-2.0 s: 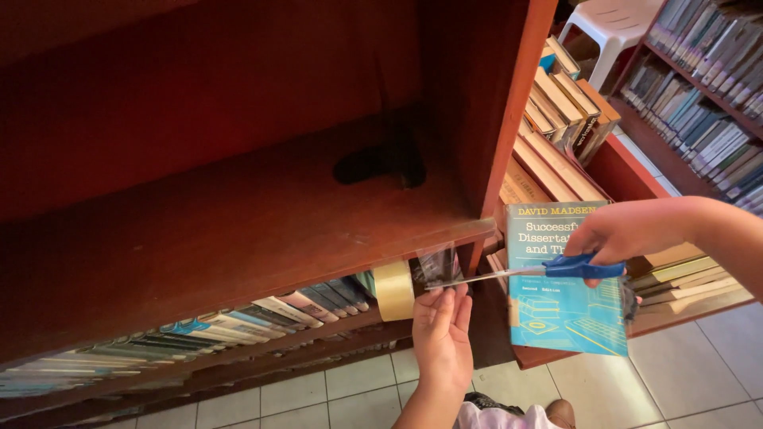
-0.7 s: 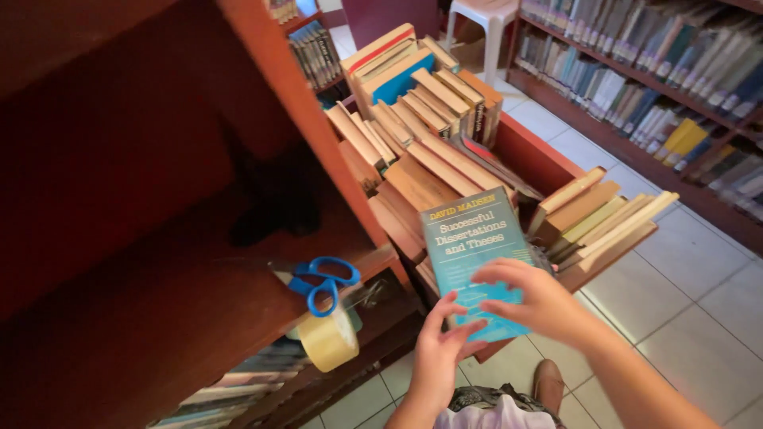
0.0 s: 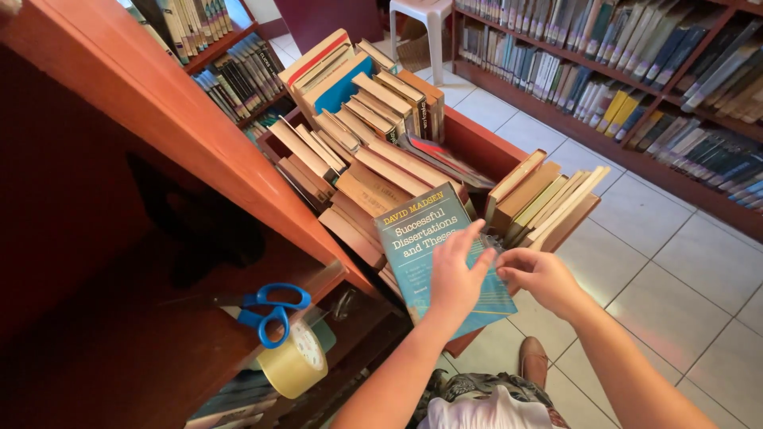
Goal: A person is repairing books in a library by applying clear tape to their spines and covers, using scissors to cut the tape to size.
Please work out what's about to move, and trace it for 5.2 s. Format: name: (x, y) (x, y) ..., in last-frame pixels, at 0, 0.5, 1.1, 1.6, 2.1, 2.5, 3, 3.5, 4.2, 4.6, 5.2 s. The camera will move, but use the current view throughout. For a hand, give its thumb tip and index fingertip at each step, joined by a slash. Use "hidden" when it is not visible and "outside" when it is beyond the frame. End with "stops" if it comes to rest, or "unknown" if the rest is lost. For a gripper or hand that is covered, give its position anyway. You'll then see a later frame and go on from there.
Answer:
piece of clear tape: (491, 250) (494, 254) (496, 260) (494, 267) (493, 268) (493, 270) (492, 272) (484, 278) (484, 267) hidden hidden
left hand: (491, 252)/(483, 223) (493, 257)/(488, 258) (489, 259)/(484, 261) (488, 264)/(483, 264) (488, 265)/(482, 265) (487, 264)/(481, 265) (496, 266)/(481, 261) (489, 304)/(481, 286) (489, 308)/(482, 268) (492, 314)/(494, 308) (323, 340)/(317, 315)
right hand: (502, 275)/(497, 268) (504, 275)/(499, 259) (509, 276)/(500, 262) (503, 279)/(500, 278) (504, 280)/(500, 279) (501, 283)/(501, 281) (497, 285)/(496, 271) (493, 277)/(493, 267) (486, 266)/(497, 267) (527, 272)/(526, 274) (288, 325)/(284, 302)

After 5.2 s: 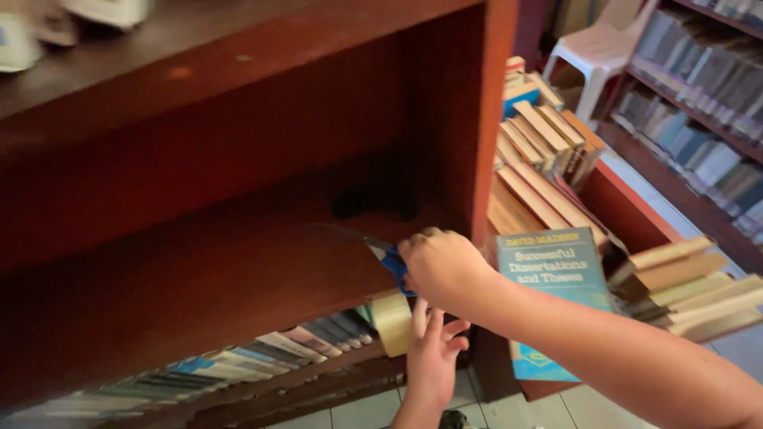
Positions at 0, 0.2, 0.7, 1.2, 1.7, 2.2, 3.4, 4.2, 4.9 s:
blue-handled scissors: (391, 259) (394, 255) (562, 283) (546, 282) (540, 285) (392, 260) (381, 259) stops
piece of clear tape: hidden hidden (429, 296) (431, 298) (442, 323) hidden (614, 275) (604, 291) (603, 293)
left hand: (437, 306)/(429, 286) (433, 301)/(434, 305) (443, 313)/(439, 317) (445, 312)/(439, 317) (457, 334)/(450, 338) (478, 362)/(476, 350) (611, 263)/(618, 259) (602, 286)/(600, 281) (599, 288)/(599, 282)
right hand: (410, 281)/(415, 260) (435, 277)/(430, 265) (623, 319)/(587, 286) (593, 298)/(595, 290) (584, 282)/(583, 296) (427, 278)/(413, 268) (620, 290)/(621, 283) (606, 305)/(609, 309) (604, 305)/(607, 310)

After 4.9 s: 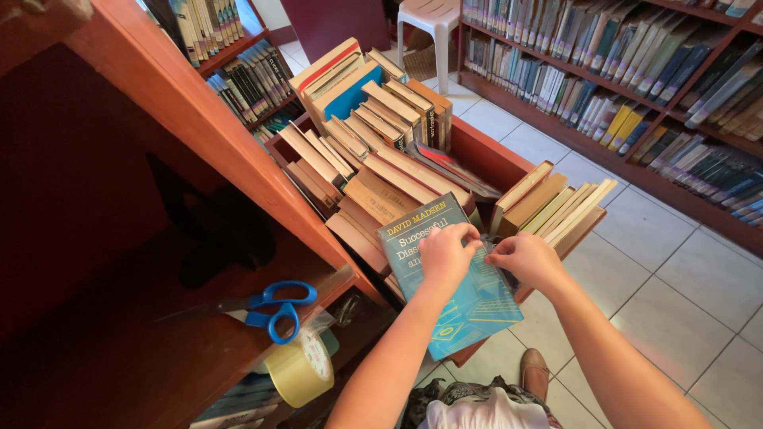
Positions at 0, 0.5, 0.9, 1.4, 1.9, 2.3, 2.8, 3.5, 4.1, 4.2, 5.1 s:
blue-handled scissors: (255, 311) (255, 311) (255, 311) (255, 311) (255, 311) (255, 311) (265, 309) (387, 289) (420, 246) (413, 253) (258, 282)
left hand: (478, 245)/(477, 239) (478, 247)/(476, 240) (479, 255)/(471, 234) (465, 249)/(454, 215) (467, 252)/(459, 229) (469, 255)/(466, 241) (347, 353)/(350, 320) (329, 336)/(336, 334) (326, 336)/(339, 328) (326, 337)/(340, 328) (399, 363)/(414, 349)
right hand: (486, 259)/(491, 261) (486, 259)/(493, 242) (484, 260)/(493, 244) (475, 249)/(479, 244) (474, 246)/(480, 243) (489, 235)/(494, 215) (290, 329)/(291, 321) (415, 280)/(396, 296) (448, 245)/(451, 251) (437, 253)/(440, 260) (286, 322)/(284, 314)

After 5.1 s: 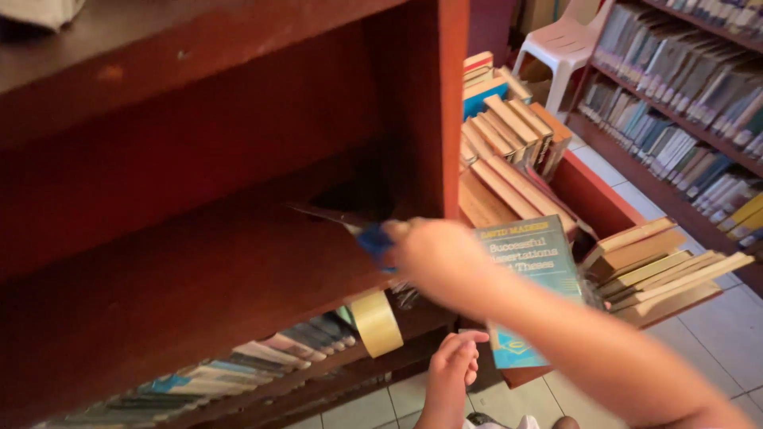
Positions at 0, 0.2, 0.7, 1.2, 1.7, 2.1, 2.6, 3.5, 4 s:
blue-handled scissors: (364, 232) (355, 242) (349, 246) stops
piece of clear tape: hidden hidden (533, 296) (587, 247) (566, 256) (565, 255) (565, 256) (562, 260) (556, 252)
left hand: (469, 346)/(487, 339) (469, 345)/(467, 363) (534, 298)/(534, 308) (553, 284)/(550, 287) (555, 282)/(559, 271) (558, 285)/(564, 270) (559, 284)/(566, 265) (558, 282)/(569, 269) (559, 282)/(566, 273)
right hand: (399, 264)/(397, 258) (385, 274)/(370, 252) (538, 297)/(538, 299) (601, 248)/(597, 239) (568, 253)/(571, 241) (568, 253)/(568, 241) (567, 252)/(567, 239) (564, 261)/(564, 234) (557, 248)/(569, 225)

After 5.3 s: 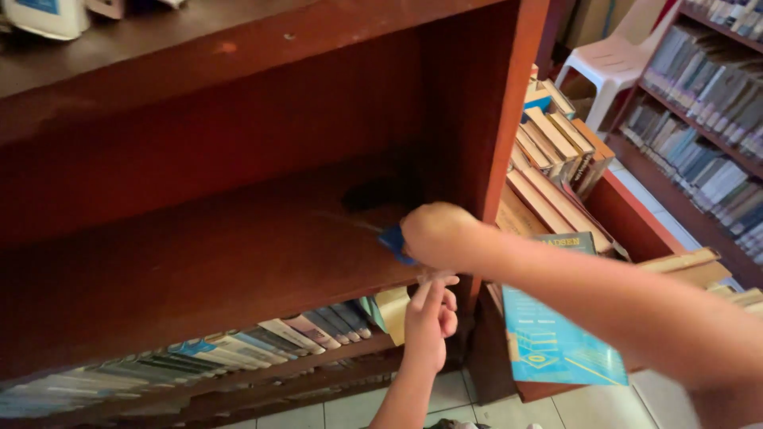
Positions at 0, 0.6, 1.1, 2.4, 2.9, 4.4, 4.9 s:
blue-handled scissors: (390, 238) (594, 241) (560, 254) (379, 241) stops
piece of clear tape: (435, 275) (448, 272) (439, 276) (499, 313) (607, 257) (590, 242) (589, 241)
left hand: (437, 279)/(457, 279) (442, 276)/(465, 283) (443, 285)/(466, 291) (517, 331)/(513, 347) (572, 285)/(580, 287) (585, 239)/(579, 235) (586, 240)/(580, 235)
right hand: (418, 256)/(427, 250) (653, 259)/(633, 267) (607, 245)/(598, 270) (498, 302)/(494, 288) (637, 244)/(633, 234) (589, 248)/(603, 239) (587, 250)/(601, 244)

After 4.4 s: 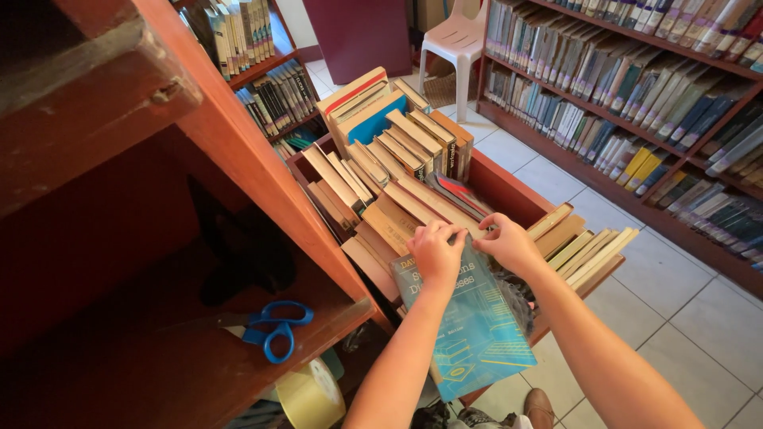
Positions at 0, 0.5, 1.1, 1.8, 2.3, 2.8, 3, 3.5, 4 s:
left hand: (466, 234)/(460, 232) (467, 234)/(460, 232) (451, 226)/(449, 223) (509, 389)/(503, 366) (479, 389)/(487, 365) (450, 384)/(438, 358) (444, 400)/(428, 356) (397, 366)/(399, 323) (399, 365)/(400, 326)
right hand: (469, 246)/(479, 231) (468, 247)/(479, 235) (480, 260)/(489, 248) (505, 307)/(503, 302) (488, 304)/(482, 291) (451, 373)/(448, 356) (443, 380)/(436, 345) (420, 395)/(412, 353) (419, 407)/(406, 360)

